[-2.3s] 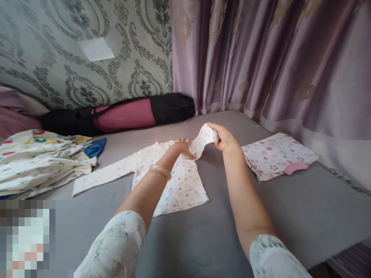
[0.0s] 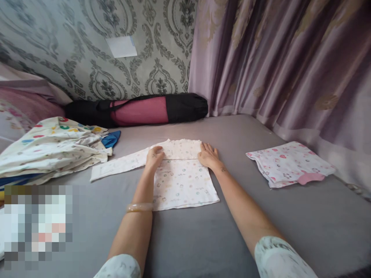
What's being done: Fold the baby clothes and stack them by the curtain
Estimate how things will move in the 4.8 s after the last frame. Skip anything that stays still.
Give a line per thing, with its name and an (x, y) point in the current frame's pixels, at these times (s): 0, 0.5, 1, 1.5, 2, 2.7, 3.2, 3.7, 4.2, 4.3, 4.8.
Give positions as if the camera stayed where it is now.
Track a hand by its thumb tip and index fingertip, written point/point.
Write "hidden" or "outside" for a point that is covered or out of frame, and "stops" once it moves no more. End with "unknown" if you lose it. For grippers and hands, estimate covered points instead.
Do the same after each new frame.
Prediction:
white patterned long-sleeve baby shirt: (183, 174) (183, 174) (182, 173) (173, 174) stops
left hand: (163, 154)/(163, 148) (161, 153)/(163, 147) (159, 154)/(163, 149) (172, 153)/(167, 148) (171, 154)/(166, 148) (152, 147)/(149, 143) (149, 149)/(146, 145) (151, 150)/(148, 147) (163, 152)/(162, 147) (163, 154)/(164, 150) (153, 144)/(155, 142)
right hand: (200, 152)/(201, 144) (191, 153)/(194, 145) (192, 153)/(197, 144) (184, 148)/(192, 141) (185, 146)/(190, 140) (177, 147)/(179, 139) (171, 148)/(177, 141) (157, 150)/(164, 142) (177, 148)/(182, 141) (177, 149)/(182, 141) (191, 148)/(196, 140)

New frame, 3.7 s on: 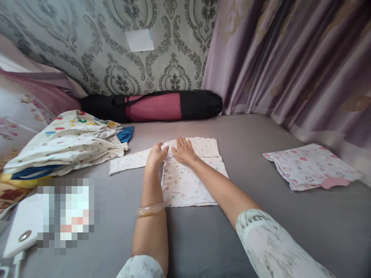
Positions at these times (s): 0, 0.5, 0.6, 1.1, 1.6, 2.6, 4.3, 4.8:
left hand: (167, 147)/(163, 144) (179, 149)/(177, 145) (179, 151)/(179, 147) (170, 141)/(172, 139) (130, 156)/(128, 155) unknown
right hand: (173, 147)/(178, 139) (193, 146)/(197, 139) (193, 147)/(197, 140) (207, 146)/(211, 139) (199, 147)/(202, 138) (164, 157)/(167, 146) (193, 144)/(192, 142) (204, 146)/(202, 144)

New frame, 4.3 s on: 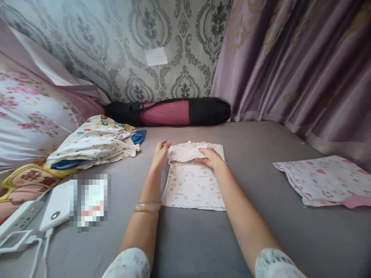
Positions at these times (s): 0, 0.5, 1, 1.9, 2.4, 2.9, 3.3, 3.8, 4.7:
left hand: (168, 144)/(168, 141) (182, 156)/(179, 147) (180, 153)/(179, 145) (194, 155)/(192, 148) (192, 154)/(188, 148) (194, 149)/(190, 143) (194, 150)/(190, 144) (196, 151)/(193, 144) (192, 162)/(188, 152)
right hand: (198, 149)/(197, 147) (209, 152)/(208, 149) (219, 150)/(219, 147) (196, 156)/(193, 149) (201, 153)/(202, 146) (207, 148)/(210, 143) (207, 149)/(212, 144) (201, 151)/(203, 144) (204, 163)/(204, 154)

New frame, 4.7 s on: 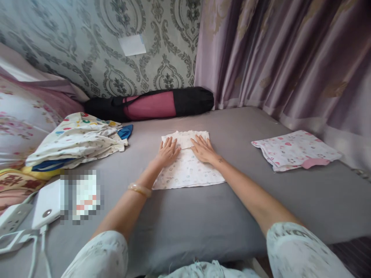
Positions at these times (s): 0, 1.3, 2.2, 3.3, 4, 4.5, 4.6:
white patterned long-sleeve baby shirt: (187, 160) (187, 160) (187, 160) (188, 165) (188, 154) stops
left hand: (180, 150)/(176, 141) (184, 189)/(185, 183) (161, 185)/(169, 182) (159, 171)/(160, 171) (161, 146)/(163, 149) (163, 144)/(163, 145) (163, 145)/(163, 146)
right hand: (192, 149)/(191, 141) (193, 183)/(187, 173) (221, 176)/(207, 174) (222, 165)/(217, 166) (212, 140)/(212, 142) stops

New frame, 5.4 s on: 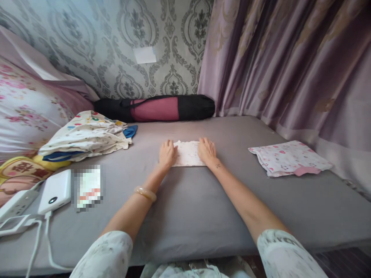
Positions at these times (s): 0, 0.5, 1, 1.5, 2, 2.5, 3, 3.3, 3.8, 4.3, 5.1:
left hand: (177, 148)/(174, 143) (184, 153)/(182, 146) (183, 152)/(182, 146) (186, 154)/(182, 147) (180, 151)/(177, 146) (178, 151)/(175, 146) (174, 152)/(168, 147) (178, 153)/(174, 147) (185, 158)/(182, 151) (171, 156)/(171, 148) (167, 155)/(169, 146)
right hand: (200, 145)/(199, 142) (186, 153)/(183, 146) (187, 152)/(185, 145) unknown

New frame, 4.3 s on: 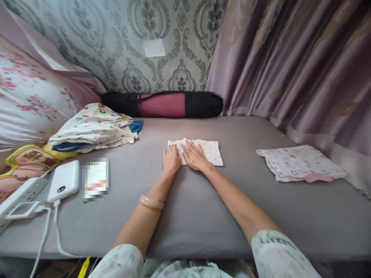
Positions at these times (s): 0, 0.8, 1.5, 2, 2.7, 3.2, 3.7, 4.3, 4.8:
left hand: (176, 154)/(177, 145) (172, 152)/(175, 143) (179, 149)/(177, 143) (171, 150)/(172, 144) (167, 150)/(169, 144) (164, 147)/(165, 143) (163, 143)/(166, 143) (178, 152)/(179, 145) (181, 153)/(180, 147)
right hand: (184, 153)/(182, 145) (181, 155)/(178, 147) (191, 148)/(192, 141) (183, 148)/(184, 141) (175, 149)/(177, 142) (170, 148)/(171, 141) (168, 151)/(168, 142) (183, 148)/(184, 141) (191, 148)/(193, 141)

